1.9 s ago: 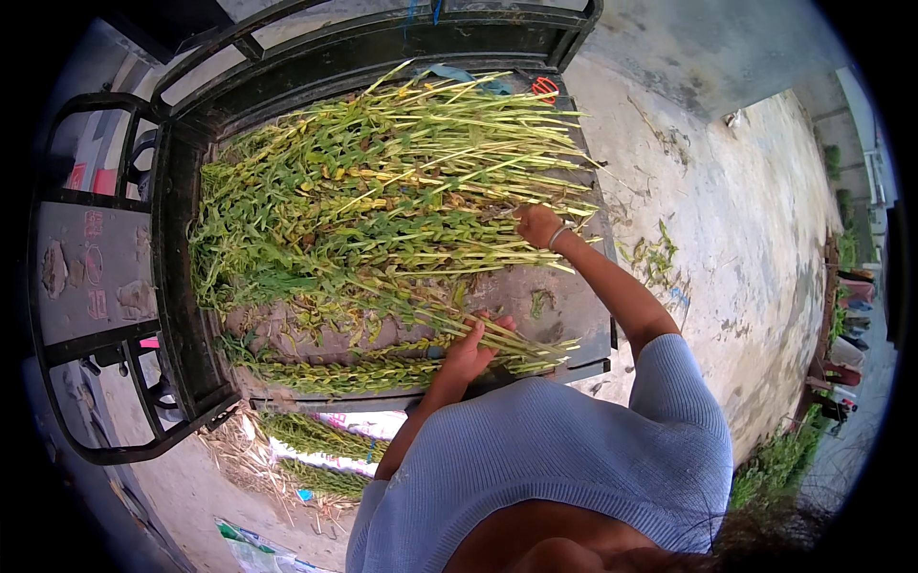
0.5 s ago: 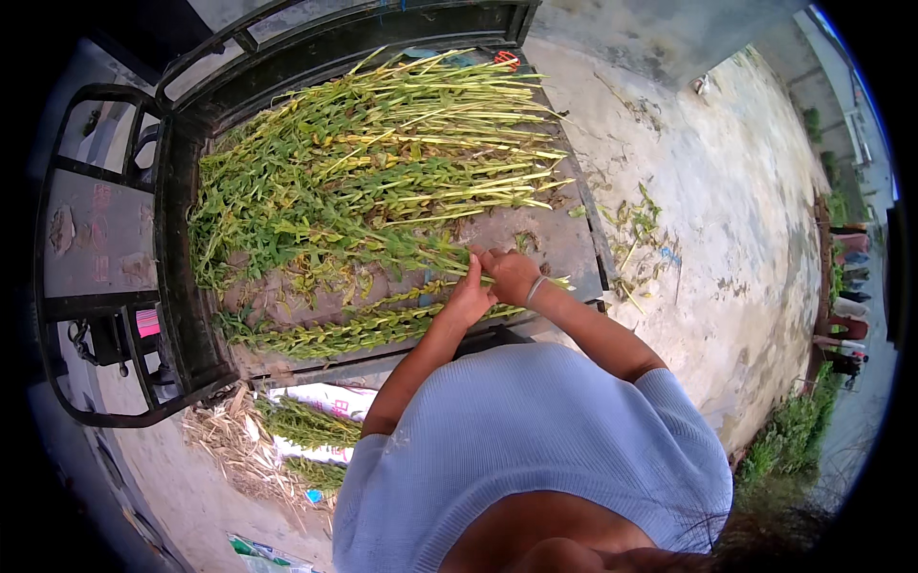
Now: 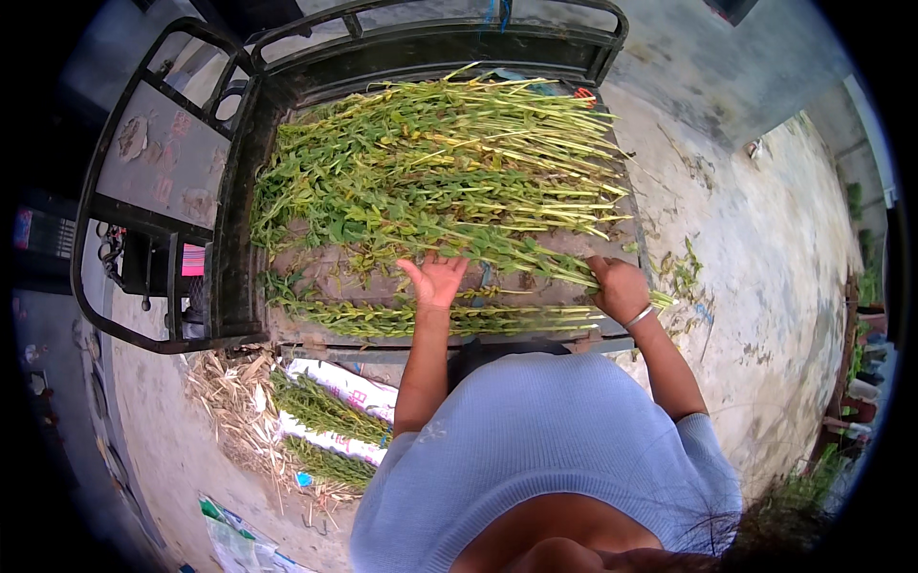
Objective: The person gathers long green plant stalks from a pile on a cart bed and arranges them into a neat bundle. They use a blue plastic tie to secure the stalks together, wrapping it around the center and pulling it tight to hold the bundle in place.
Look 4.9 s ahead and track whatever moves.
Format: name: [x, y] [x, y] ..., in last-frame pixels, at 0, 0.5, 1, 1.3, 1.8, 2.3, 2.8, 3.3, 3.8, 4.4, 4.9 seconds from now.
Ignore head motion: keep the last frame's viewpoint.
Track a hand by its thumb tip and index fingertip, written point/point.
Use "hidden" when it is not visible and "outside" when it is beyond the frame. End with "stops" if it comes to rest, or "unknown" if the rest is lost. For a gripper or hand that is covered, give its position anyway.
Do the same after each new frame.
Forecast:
bunch of leafy green stalks: [452, 239] [392, 238] [448, 322] [440, 323] [444, 319] [436, 321] [436, 321] [436, 321] hidden hidden hidden
bunch of leafy green stalks: hidden hidden hidden hidden hidden hidden [427, 182] [420, 156] [403, 213] [414, 232] [413, 224]
left hand: [399, 260]/[435, 243] [244, 253]/[270, 181] [318, 311]/[340, 302] [344, 330]/[351, 329] [426, 339]/[399, 306] [420, 339]/[398, 306] [430, 342]/[402, 318] [423, 327]/[397, 309] [481, 252]/[503, 252] [486, 264]/[501, 261] [487, 255]/[505, 251]
right hand: [597, 287]/[595, 266] [610, 306]/[605, 281] [561, 322]/[557, 313] [555, 321]/[552, 314] [562, 321]/[559, 301] [563, 323]/[552, 289] [502, 182]/[494, 163] [492, 147]/[490, 138] [485, 248]/[481, 242] [652, 210]/[654, 202] [568, 177]/[570, 176]

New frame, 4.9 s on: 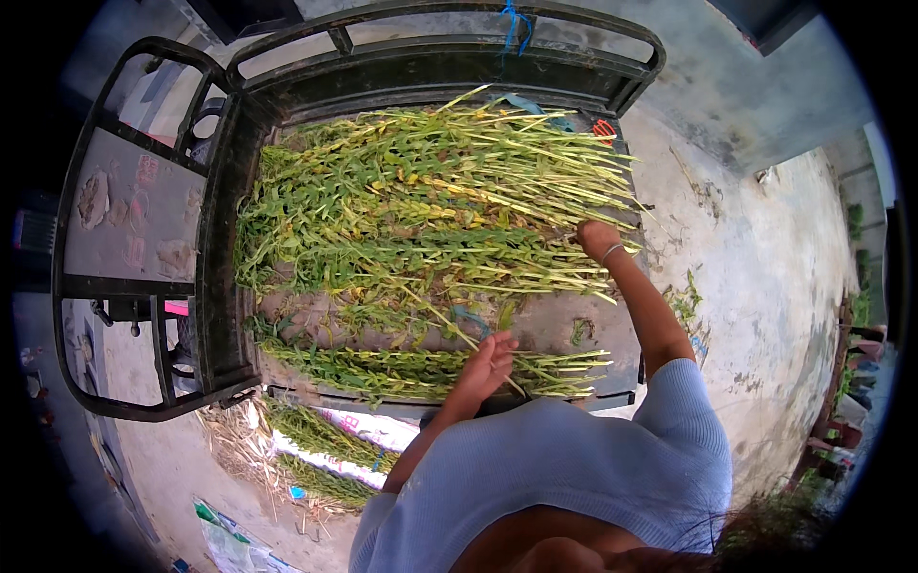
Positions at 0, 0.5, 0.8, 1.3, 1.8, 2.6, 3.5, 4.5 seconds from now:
bunch of leafy green stalks: [409, 294] [447, 275] [433, 293] [449, 298] [455, 307] [451, 325] [457, 350] [461, 334]
left hand: [489, 337]/[508, 332] [520, 321]/[528, 325] [517, 341]/[522, 347] [524, 348]/[535, 352] [550, 346]/[550, 353] [543, 364]/[547, 358] [547, 373]/[546, 379] [556, 357]/[561, 358]
right hand: [581, 239]/[583, 237] [589, 366]/[588, 364] [680, 359]/[688, 346] [581, 303]/[581, 302] [625, 290]/[623, 285] [586, 315]/[588, 308] [588, 289]/[591, 280] [557, 386]/[551, 366]

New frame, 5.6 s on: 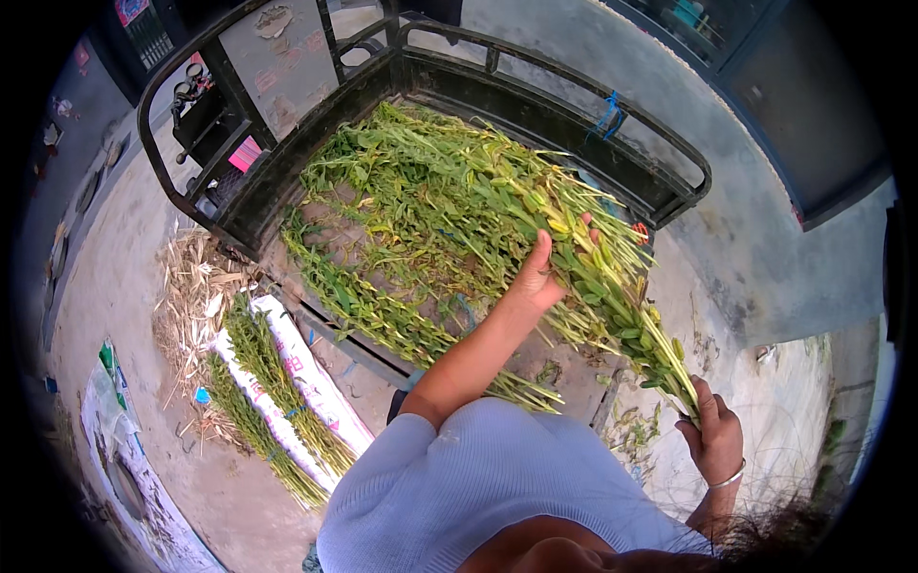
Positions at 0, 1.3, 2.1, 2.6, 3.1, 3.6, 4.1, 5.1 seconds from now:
bunch of leafy green stalks: [567, 236] [484, 193] [472, 244] [465, 236] [410, 268] [429, 333] [435, 327] [436, 317]
left hand: [539, 232]/[576, 215] [468, 295]/[464, 298] [494, 316]/[494, 312] [413, 269]/[455, 258] [360, 257]/[390, 234] [374, 311]/[387, 317] [385, 355]/[360, 352] [389, 394]/[384, 397]
right hand: [682, 425]/[699, 376] [558, 360]/[576, 323] [520, 338]/[523, 320] [540, 352]/[539, 318] [555, 399]/[547, 361] [521, 411]/[511, 386] [511, 410]/[522, 390] [546, 376]/[548, 377]

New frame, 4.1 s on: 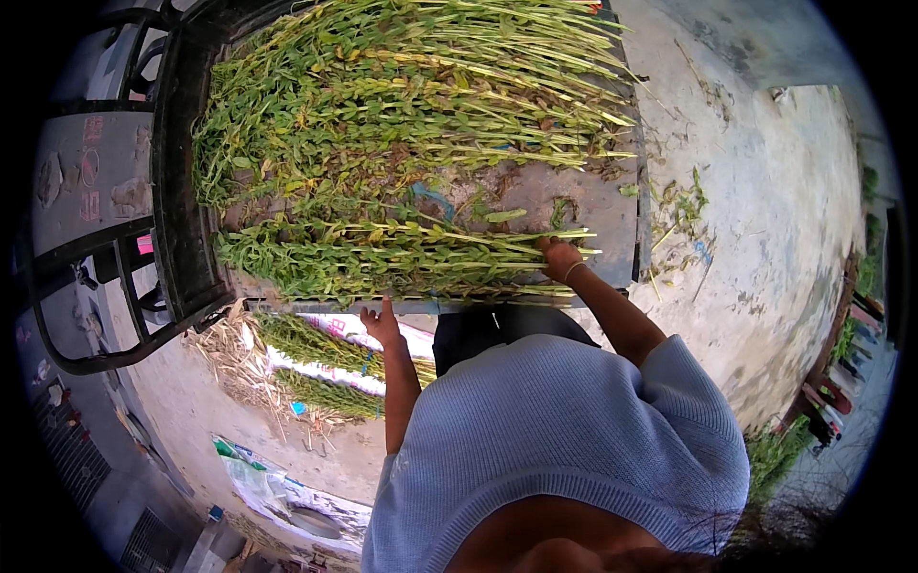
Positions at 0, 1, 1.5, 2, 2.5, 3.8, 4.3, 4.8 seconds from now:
stalks with yellow pods: hidden hidden hidden [412, 152] [412, 152] [428, 139] [445, 182] [439, 181]
left hand: [387, 295]/[366, 305] [418, 322]/[418, 325] [412, 336]/[412, 335] [417, 349]/[419, 349] [412, 335]/[412, 334] [417, 319]/[418, 318] [515, 229]/[530, 229] [505, 230]/[525, 230]
right hand: [544, 271]/[543, 243] [563, 214]/[564, 212] [458, 239]/[463, 223] [542, 144]/[543, 129] [540, 169]/[540, 151] [569, 154]/[571, 148] [553, 227]/[552, 221] [673, 227]/[681, 209]

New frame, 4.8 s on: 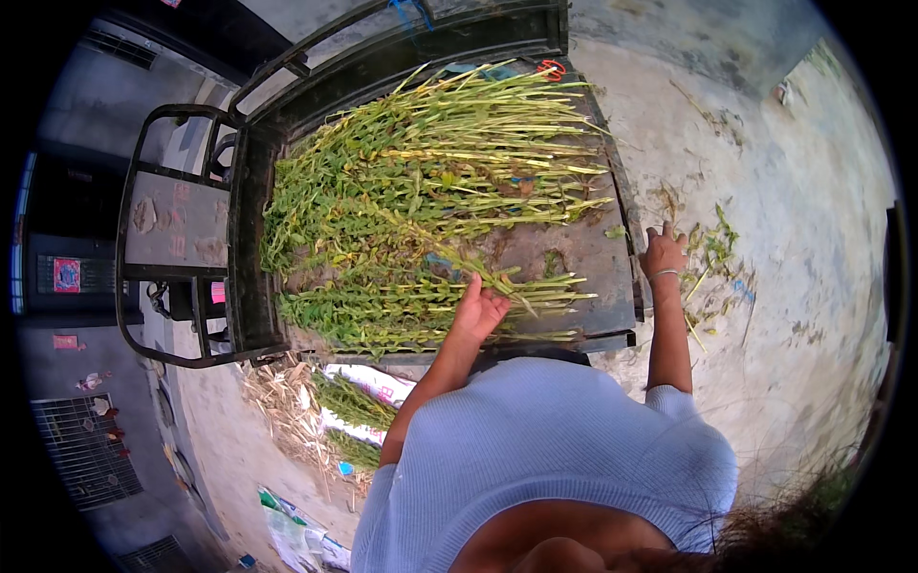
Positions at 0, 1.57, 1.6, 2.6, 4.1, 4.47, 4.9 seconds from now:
stalks with yellow pods: [423, 241] [419, 230] [419, 230] [421, 289] [430, 294] [424, 288] [424, 288]
bunch of green podded stalks: hidden hidden hidden hidden [428, 219] [428, 219] [402, 227]
left hand: [473, 273]/[493, 273] [340, 234]/[378, 230] [338, 229]/[375, 225] [341, 275]/[355, 270] [452, 323]/[443, 293] [455, 333]/[443, 300] [452, 332]/[442, 309]
right hand: [641, 250]/[645, 230] [581, 295]/[565, 266] [583, 297]/[568, 268] [575, 295]/[570, 285] [572, 313]/[573, 303] [527, 226]/[520, 193] [515, 223]/[505, 204]

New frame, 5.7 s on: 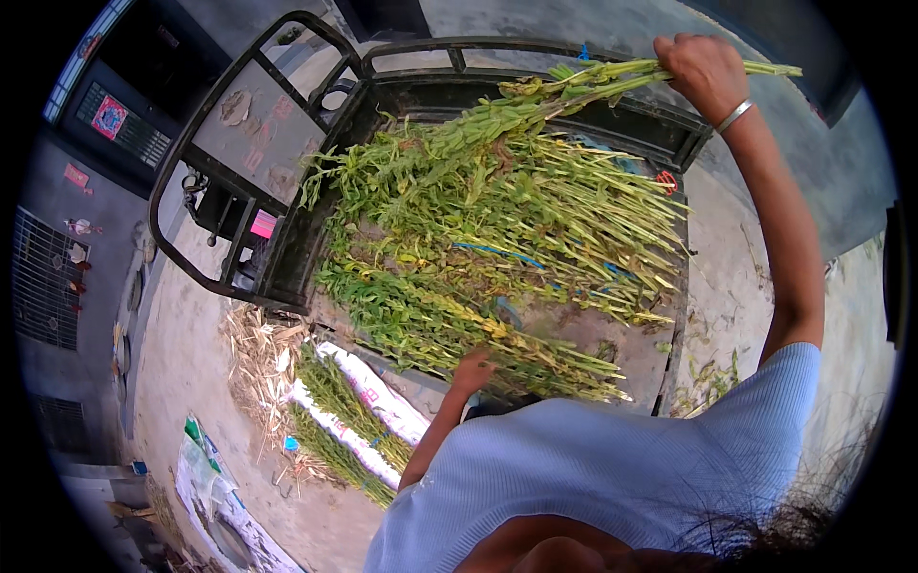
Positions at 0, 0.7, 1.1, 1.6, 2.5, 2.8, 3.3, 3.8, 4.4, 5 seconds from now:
bunch of green podded stalks: [524, 112] [576, 165] [565, 268] [559, 286] [571, 284] [574, 289] [586, 300] [578, 314] [528, 350] [486, 349]
left hand: [495, 367]/[488, 356] [501, 362]/[498, 356] [494, 361]/[494, 359] [545, 294]/[531, 284] [522, 303]/[516, 299] [551, 284]/[533, 283] [564, 239]/[554, 238] [561, 314]/[566, 326] [435, 328]/[460, 299] [406, 319]/[420, 329]
right hand: [676, 64]/[675, 61] [717, 241]/[729, 232] [654, 317]/[661, 304] [657, 340]/[668, 330] [656, 343]/[665, 336] [655, 343]/[657, 342] [643, 351]/[643, 347] [643, 380]/[656, 369] [646, 414]/[655, 404] [571, 389]/[586, 377]

